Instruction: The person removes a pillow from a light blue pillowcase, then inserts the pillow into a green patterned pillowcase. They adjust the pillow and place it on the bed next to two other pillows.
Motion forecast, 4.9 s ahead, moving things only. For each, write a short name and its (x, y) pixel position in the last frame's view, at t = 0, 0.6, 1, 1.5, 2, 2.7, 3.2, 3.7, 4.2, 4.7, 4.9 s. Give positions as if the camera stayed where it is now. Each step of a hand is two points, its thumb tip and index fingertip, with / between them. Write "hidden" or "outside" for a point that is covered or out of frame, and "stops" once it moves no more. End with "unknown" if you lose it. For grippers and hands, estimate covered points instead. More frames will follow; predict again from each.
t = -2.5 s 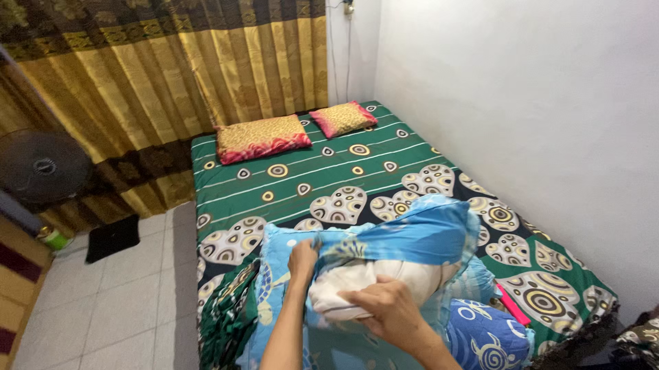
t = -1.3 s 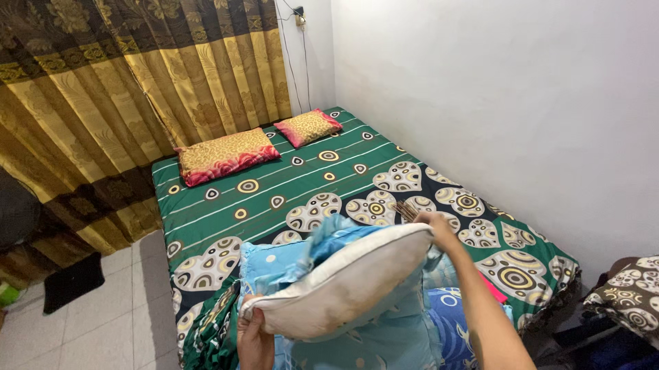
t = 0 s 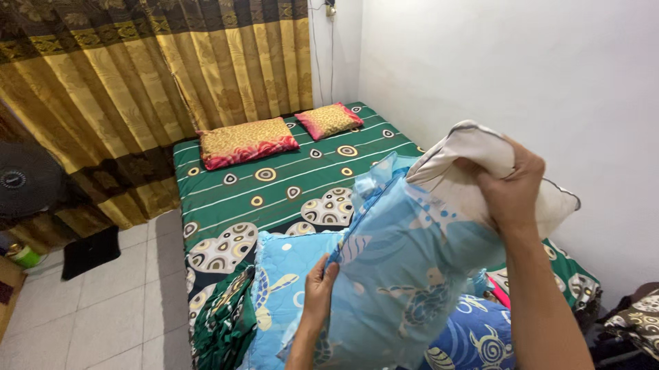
off-white pillow: (463, 211) (466, 216) (414, 263) (395, 283) (400, 248) (419, 312) (434, 306) (433, 291) (418, 277) (418, 269) (431, 278)
light blue turtle pillowcase: (396, 277) (365, 271) (316, 292) (321, 304) (324, 284) (295, 329) (316, 315) (311, 304) (245, 299) (268, 303) (267, 301)
left hand: (334, 265)/(341, 264) (294, 249)/(288, 250) (260, 232)/(250, 229) (272, 335)/(248, 329) (214, 316)/(213, 324) (183, 344)/(174, 352) (272, 280)/(248, 268) (224, 265)/(225, 260) (137, 272)/(136, 275) (220, 292)/(209, 282) (266, 325)/(225, 309)
right hand: (464, 163)/(471, 143) (506, 147)/(511, 145) (454, 199)/(461, 204) (431, 303)/(443, 307) (442, 229)/(444, 226) (481, 286)/(492, 293) (390, 259)/(394, 247) (388, 255)/(396, 260) (445, 214)/(449, 225) (372, 275)/(369, 264) (350, 336)/(344, 309)

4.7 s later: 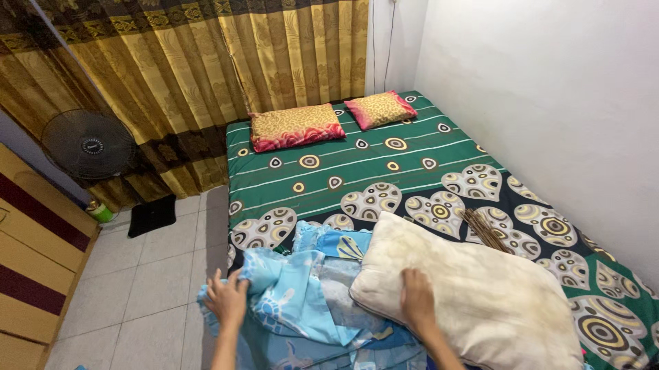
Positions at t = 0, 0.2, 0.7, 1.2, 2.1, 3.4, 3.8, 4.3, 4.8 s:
off-white pillow: (463, 298) (478, 309) stops
light blue turtle pillowcase: (293, 298) (292, 297) (284, 301) (291, 281) (512, 193) (464, 288) (455, 290) (462, 287) (417, 243)
left hand: (247, 280)/(238, 268) (288, 321)/(250, 299) (301, 338)/(278, 323) (142, 230)/(152, 229) (326, 149)/(319, 135) (373, 206)/(371, 195) (480, 299)/(474, 275) (483, 306)/(473, 281) (348, 222)/(362, 229)
right hand: (407, 289)/(405, 277) (374, 351)/(371, 321) (330, 285)/(323, 271) (415, 222)/(392, 183) outside (597, 282)/(604, 285) (573, 339)/(564, 342) (596, 328)/(583, 317) (389, 233)/(396, 216)

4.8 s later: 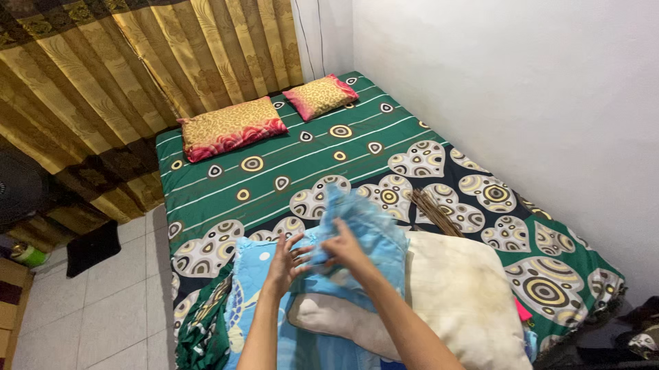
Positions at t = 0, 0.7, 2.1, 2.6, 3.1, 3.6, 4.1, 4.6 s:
light blue turtle pillowcase: (355, 247) (338, 259) (459, 246) outside outside outside hidden hidden
left hand: (282, 237)/(303, 238) (298, 257)/(295, 238) (387, 219)/(386, 223) outside (600, 231)/(580, 198) (363, 189)/(326, 159) (135, 301)/(72, 286) (161, 339)/(123, 327)
right hand: (324, 242)/(332, 220) (353, 299)/(368, 269) (526, 268)/(520, 259) outside outside (625, 143)/outside (349, 169)/(365, 95) (282, 276)/(275, 233)

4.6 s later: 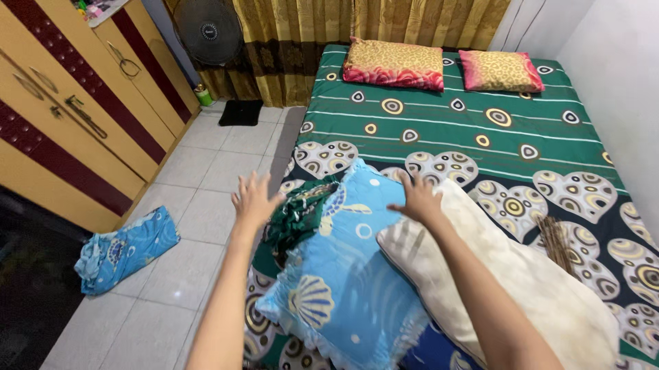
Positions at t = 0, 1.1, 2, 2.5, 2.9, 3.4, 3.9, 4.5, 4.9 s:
green patterned pillowcase: (301, 214) (321, 178) (521, 295) (484, 257) (506, 250) (426, 178) (436, 264) (427, 262) (435, 261)
left hand: (285, 197)/(266, 173) (322, 133)/(325, 129) (535, 198)/(534, 205) (481, 218)/(483, 183) (388, 144)/(392, 135) outside (402, 205)/(402, 193) (417, 221)/(414, 218) (391, 198)/(391, 197)
right hand: (387, 211)/(401, 172) (364, 226)/(378, 203) (599, 227)/(604, 205) outside/(658, 232) outside (636, 190)/(608, 178) (511, 294)/(535, 306) (456, 262)/(465, 256) (460, 262)/(464, 258)

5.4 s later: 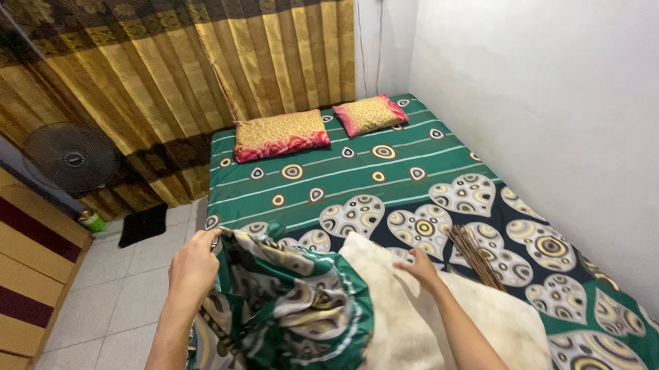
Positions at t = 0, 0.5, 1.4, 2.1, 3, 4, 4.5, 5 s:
off-white pillow: (443, 319) (489, 319) outside hidden outside outside hidden outside
green patterned pillowcase: (288, 303) (299, 304) (369, 308) (379, 334) (429, 292) (455, 257) (506, 256) (557, 258)
left hand: (206, 255)/(216, 232) (244, 257)/(233, 222) (391, 221)/(406, 195) (495, 252)/(497, 240) (530, 343)/(538, 298) (459, 282)/(447, 277) (547, 308)/(542, 295) outside/(609, 369)
right hand: (390, 263)/(407, 249) (417, 268)/(419, 257) (630, 271)/(648, 250) (470, 326)/(476, 280) (504, 298)/(506, 299) (530, 316)/(548, 303) (544, 305)/(546, 295) (611, 258)/(593, 253)

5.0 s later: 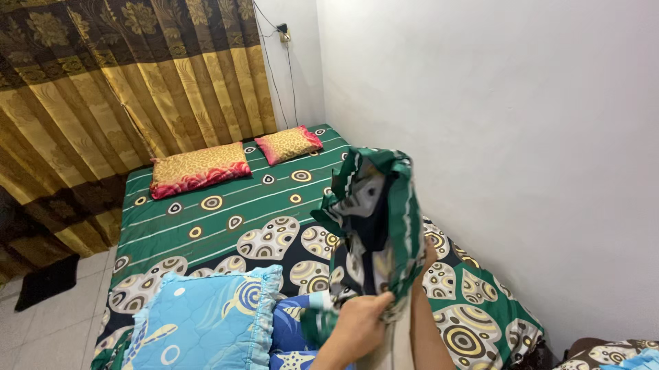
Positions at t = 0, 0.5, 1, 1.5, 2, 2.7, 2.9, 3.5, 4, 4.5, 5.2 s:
off-white pillow: (391, 334) (333, 330) (301, 333) (291, 311) (297, 336) (337, 281) (332, 322) (351, 325) (339, 331) (337, 316) (333, 345)
green patterned pillowcase: (371, 231) (296, 238) (255, 283) (246, 268) (245, 289) (259, 211) (247, 285) (259, 304) (254, 303) (240, 289) (264, 275)
left hand: (382, 318)/(389, 301) (298, 294)/(293, 280) (257, 328)/(245, 324) (266, 258)/(269, 251) (302, 306)/(302, 308) (243, 266)/(226, 247) (278, 290)/(268, 272) (297, 349)/(298, 349) (270, 348)/(261, 346) (294, 285)/(271, 250) (320, 292)/(321, 286)
right hand: (416, 229)/(406, 227) (335, 281)/(338, 269) (322, 309)/(330, 305) (305, 312)/(305, 300) (307, 300)/(304, 296) (273, 280)/(266, 273) (277, 342)/(269, 330) (305, 347)/(313, 320) (370, 303)/(394, 312) (372, 297)/(370, 286) (336, 314)/(341, 298)

